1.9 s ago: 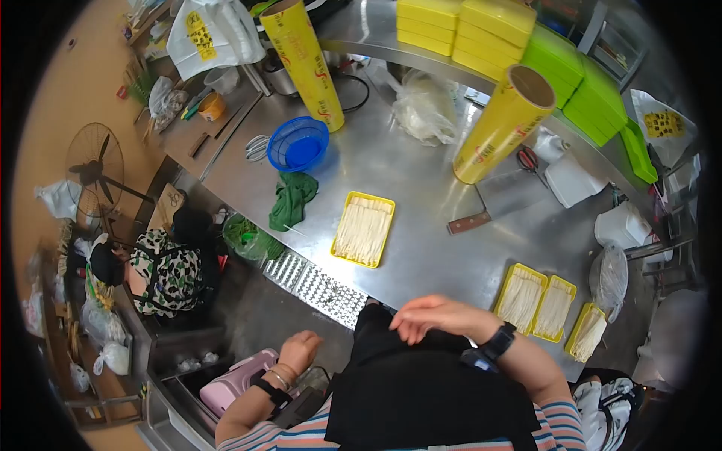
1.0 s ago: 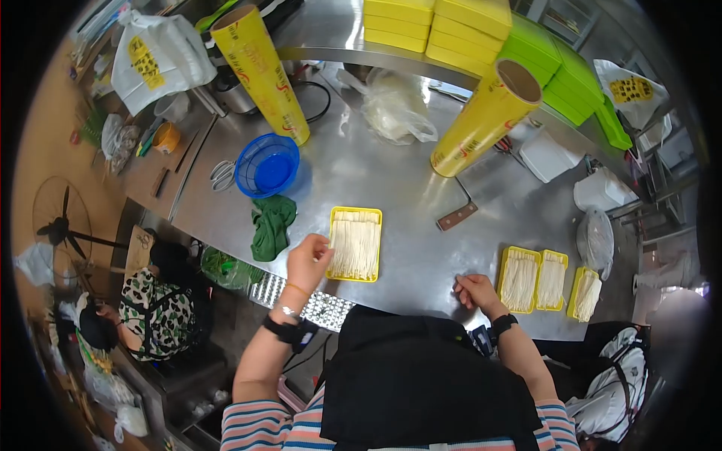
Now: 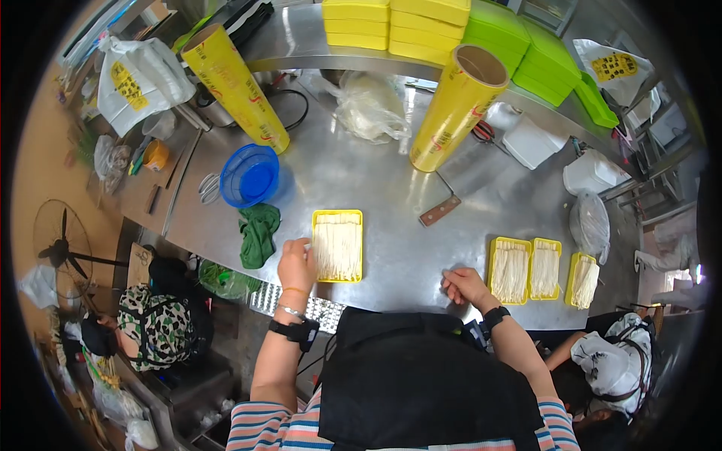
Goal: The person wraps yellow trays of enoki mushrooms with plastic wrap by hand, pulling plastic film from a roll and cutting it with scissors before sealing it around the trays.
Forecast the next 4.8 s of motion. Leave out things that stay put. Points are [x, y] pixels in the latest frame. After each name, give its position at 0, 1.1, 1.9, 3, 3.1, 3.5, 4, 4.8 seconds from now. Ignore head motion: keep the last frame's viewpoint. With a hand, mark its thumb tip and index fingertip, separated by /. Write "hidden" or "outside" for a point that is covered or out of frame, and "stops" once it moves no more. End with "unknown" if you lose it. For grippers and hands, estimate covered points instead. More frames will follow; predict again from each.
yellow tray of enoki mushrooms: [337, 246] [396, 274] [399, 274] [395, 274] [404, 271] [419, 251] stops
cleaver with wooden handle: [472, 187] [472, 187] [469, 198] [513, 203] stops
yellow roll of plastic wrap: [456, 112] [456, 112] [456, 112] [456, 112] [456, 112] [456, 112] [450, 115] [487, 243]
left hand: [311, 248]/[309, 241] [382, 252]/[388, 249] [418, 224]/[434, 205] [357, 276]/[358, 273] [368, 272]/[365, 263] [368, 246]/[365, 242] [342, 264]/[339, 265] [351, 253]/[354, 246]
right hand: [445, 269]/[446, 284] [449, 273]/[445, 284] [446, 272]/[445, 285] [447, 270]/[444, 281] [447, 270]/[441, 277] [461, 257]/[455, 261] [480, 94]/[490, 79] [577, 283]/[574, 273]

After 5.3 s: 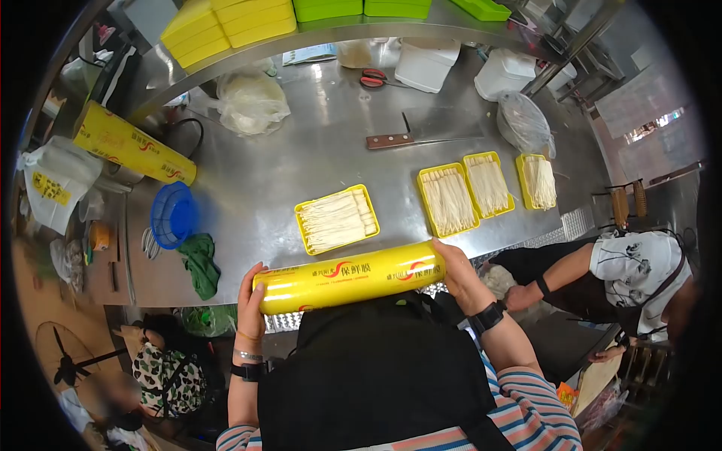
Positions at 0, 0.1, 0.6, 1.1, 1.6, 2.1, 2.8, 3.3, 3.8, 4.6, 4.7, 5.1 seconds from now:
yellow roll of plastic wrap: [351, 278] [349, 277] [348, 273] [346, 271] [344, 261] [334, 248] [363, 232] [383, 265] [367, 324] [363, 299] [370, 243] [369, 242]
left hand: [259, 280]/[262, 262] [259, 274]/[265, 265] [259, 272]/[260, 266] [260, 269]/[262, 265] [263, 253]/[265, 247] [270, 239]/[271, 231] [330, 251]/[341, 233] [366, 336]/[402, 325] outside outside [326, 286]/[359, 262] [316, 271]/[347, 239]
right hand: [433, 237]/[419, 243] [429, 240]/[416, 241] [416, 234]/[417, 236] [416, 263]/[420, 258] [415, 272]/[416, 268] [445, 304]/[444, 308] [295, 396]/[294, 395] [301, 397]/[298, 392] [265, 373]/[263, 368] [262, 381]/[259, 377] [270, 386]/[267, 383] [293, 393]/[290, 390]

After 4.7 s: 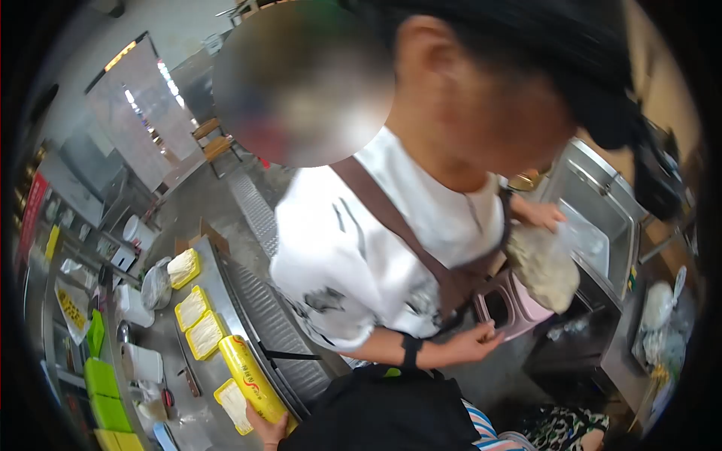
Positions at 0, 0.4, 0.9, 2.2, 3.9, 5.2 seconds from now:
yellow roll of plastic wrap: [255, 382] [255, 382] [264, 386] [246, 388] [255, 389] [255, 399]
left hand: [292, 405]/[258, 387] [287, 415]/[246, 400] [270, 410]/[257, 407] [273, 422]/[242, 432] [260, 445]/[260, 447] [221, 416]/[218, 413]
right hand: [462, 397]/[463, 400] [451, 377]/[453, 380] [444, 364]/[447, 366] [211, 304]/[212, 305] [243, 327]/[231, 333] [221, 359]/[216, 365]

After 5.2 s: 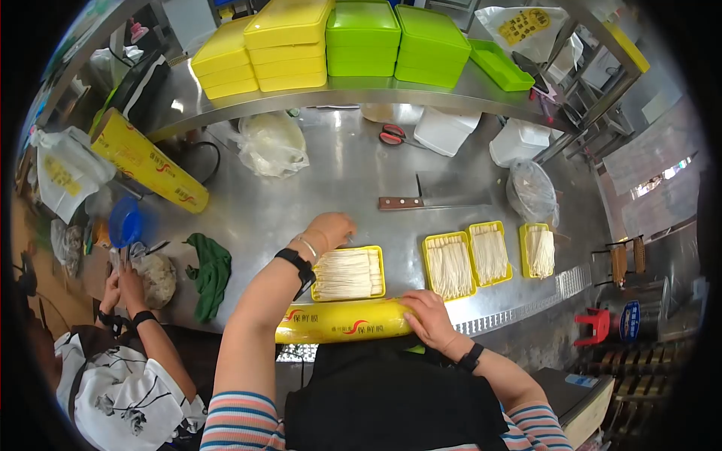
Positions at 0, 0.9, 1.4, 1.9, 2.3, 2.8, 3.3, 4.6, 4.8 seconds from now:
left hand: [342, 236]/[349, 231] [367, 228]/[368, 229] [300, 292]/[300, 283] [283, 389]/[281, 391] [293, 391]/[285, 378] [257, 314]/[263, 311] [258, 315]/[271, 320] stops
right hand: [407, 313]/[404, 299] [406, 312]/[404, 295] [404, 309]/[401, 295] [405, 309]/[402, 297] [418, 303]/[416, 289] [426, 309]/[427, 298] [416, 315]/[420, 298] [412, 312]/[412, 306] [415, 307]/[415, 297]

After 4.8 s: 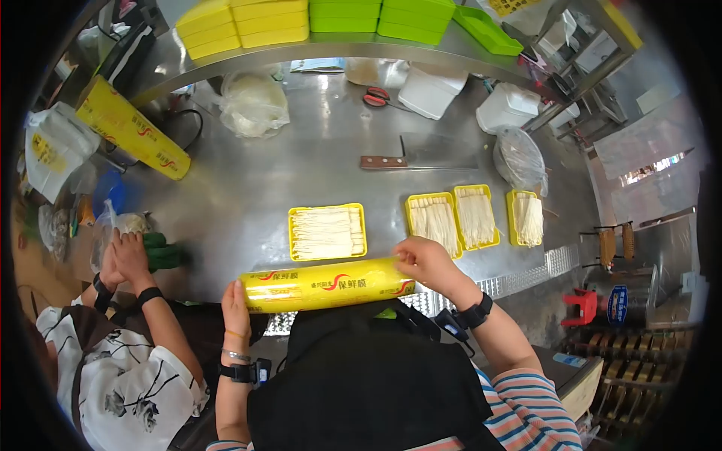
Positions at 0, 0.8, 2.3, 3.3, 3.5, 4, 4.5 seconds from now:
left hand: [237, 279]/[249, 282] [232, 277]/[243, 281] [243, 287]/[240, 287] [316, 309]/[307, 300] [332, 303]/[328, 295] [320, 313]/[317, 310] [257, 298]/[247, 293]
right hand: [396, 265]/[397, 255] [391, 277]/[393, 259] [380, 276]/[383, 272] [397, 272]/[396, 272] [396, 266]/[395, 266] [399, 268]/[398, 267] [402, 293]/[398, 287]

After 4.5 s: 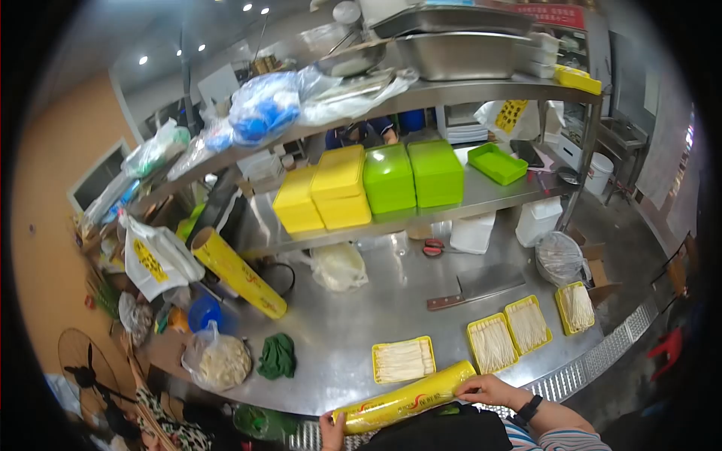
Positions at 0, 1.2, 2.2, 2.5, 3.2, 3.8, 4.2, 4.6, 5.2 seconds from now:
yellow roll of plastic wrap: [404, 400] [432, 366] [418, 396] [410, 397] [420, 397] [419, 398] [415, 399] [420, 398] [410, 403]
left hand: [342, 413]/[333, 410] [396, 351]/[390, 331] [346, 400]/[335, 388] [342, 404]/[333, 395] [357, 411]/[346, 397] [357, 413]/[347, 399] [359, 414]/[347, 400] [384, 397]/[380, 387] [359, 397]/[357, 396]
right hand: [462, 396]/[460, 393] [445, 385]/[465, 366] [477, 373]/[471, 370] [468, 376]/[460, 375] [472, 369]/[472, 360] [452, 371]/[455, 366] [455, 370]/[457, 366] [457, 373]/[457, 368] [453, 375]/[453, 372]

